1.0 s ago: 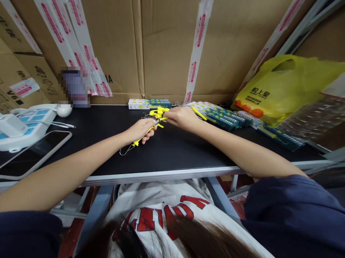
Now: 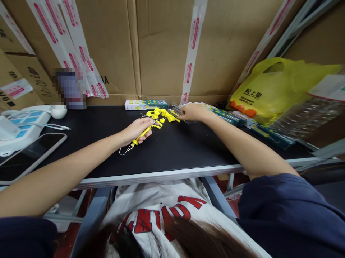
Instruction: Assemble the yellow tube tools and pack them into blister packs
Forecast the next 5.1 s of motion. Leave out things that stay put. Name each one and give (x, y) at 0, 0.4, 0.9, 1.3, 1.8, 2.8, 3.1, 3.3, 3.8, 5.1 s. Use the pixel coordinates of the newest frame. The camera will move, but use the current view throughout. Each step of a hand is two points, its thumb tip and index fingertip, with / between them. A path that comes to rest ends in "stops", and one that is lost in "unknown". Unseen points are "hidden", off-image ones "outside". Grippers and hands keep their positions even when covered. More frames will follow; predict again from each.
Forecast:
yellow spring rod with metal hook: (147, 130) (148, 130) (147, 130) (146, 127) (144, 124) (154, 121) (155, 122) (157, 119) (168, 106) (171, 103)
clear plastic tube: (180, 111) (175, 103) (172, 98) (180, 95) (184, 96) (174, 103) (173, 104) (174, 101) (183, 87) (187, 85)
left hand: (154, 121)/(159, 125) (156, 121)/(159, 125) (157, 122)/(160, 122) (152, 118)/(155, 117) (149, 115)/(152, 112) (152, 126)/(151, 118) (158, 125)/(155, 117) (159, 123)/(153, 116) (159, 119)/(156, 123) (158, 126)/(156, 128)
right hand: (178, 118)/(184, 117) (175, 102)/(181, 108) (165, 103)/(167, 101) (171, 98)/(176, 98) (172, 97)/(177, 98) (159, 114)/(159, 111) (158, 112)/(160, 115) (156, 123)/(157, 116) (163, 104)/(168, 101) (167, 100)/(172, 97)

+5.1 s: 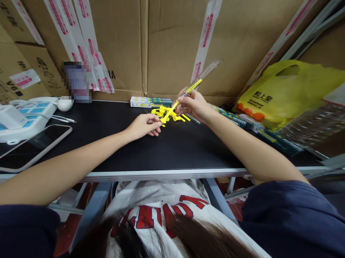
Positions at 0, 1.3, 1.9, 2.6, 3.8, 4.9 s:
yellow spring rod with metal hook: (178, 101) (181, 98) (181, 96) (181, 96) (185, 96) (181, 102)
clear plastic tube: (196, 84) (186, 92) (186, 89) (186, 89) (185, 95) (180, 102)
left hand: (163, 124)/(161, 126) (165, 122)/(165, 127) (169, 128)/(162, 131) (164, 123)/(164, 130) (167, 120)/(161, 126) (162, 116)/(161, 126)
right hand: (175, 98)/(180, 95) (169, 108)/(170, 107) (169, 106)/(172, 106) (167, 104)/(171, 105) (165, 113)/(169, 112) (161, 115)/(167, 116)

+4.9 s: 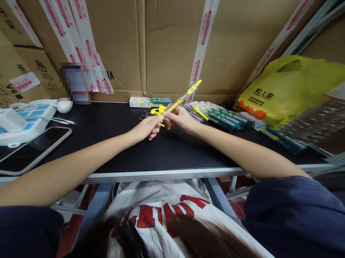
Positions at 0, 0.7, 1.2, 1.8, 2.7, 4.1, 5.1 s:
yellow spring rod with metal hook: (180, 101) (156, 93) (155, 94) (155, 102) (158, 108) stops
clear plastic tube: (179, 102) (156, 94) (154, 95) (155, 103) (157, 108) stops
left hand: (161, 116)/(160, 126) (135, 95)/(136, 107) (132, 96)/(134, 107) (132, 99)/(133, 108) (137, 105)/(137, 112) stops
right hand: (160, 115)/(166, 116) (168, 116)/(164, 112) (155, 116)/(154, 117) (179, 109)/(184, 106) (176, 112)/(180, 107) (191, 116)/(193, 115) (177, 118)/(174, 112)

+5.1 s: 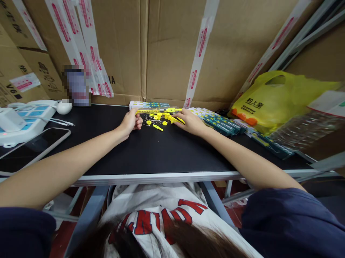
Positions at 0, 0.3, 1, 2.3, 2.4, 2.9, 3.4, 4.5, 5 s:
yellow end cap: hidden hidden (175, 123) (185, 107) (184, 107) (181, 109) (179, 111) (181, 117) (178, 114)
right hand: (175, 122)/(172, 117) (176, 124)/(172, 119) (175, 125)/(173, 122) (183, 108)/(185, 105) (183, 110)/(185, 105) (179, 114)/(184, 107) (178, 113)/(182, 111) (181, 103)/(183, 122) (178, 109)/(183, 113)

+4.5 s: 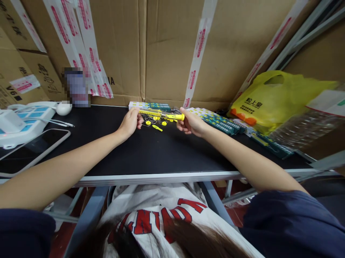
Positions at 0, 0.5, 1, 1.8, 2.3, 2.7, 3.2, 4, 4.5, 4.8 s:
yellow end cap: (180, 117) (177, 115) (180, 109) (181, 115) (178, 113) stops
right hand: (180, 103)/(182, 122) (177, 109)/(182, 113) (179, 109)/(184, 108) (180, 102)/(186, 120) (176, 107)/(181, 116) (179, 106)/(183, 112) (177, 119)/(182, 110) (177, 118)/(183, 111) (178, 118)/(181, 112) (177, 115)/(182, 111)

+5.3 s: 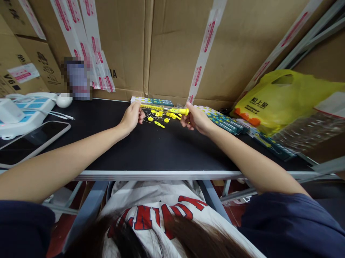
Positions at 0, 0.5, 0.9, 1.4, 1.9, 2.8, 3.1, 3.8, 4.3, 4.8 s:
yellow end cap: (184, 111) (182, 110) (181, 108) (181, 109) (184, 111) (179, 108) (178, 111) stops
right hand: (188, 97)/(185, 117) (181, 107)/(186, 110) (181, 106)/(186, 111) (181, 107)/(186, 111) (184, 101)/(185, 116) (183, 101)/(184, 115) (179, 107)/(183, 116) (181, 106)/(183, 118) (178, 117)/(177, 116) (176, 118)/(176, 116)

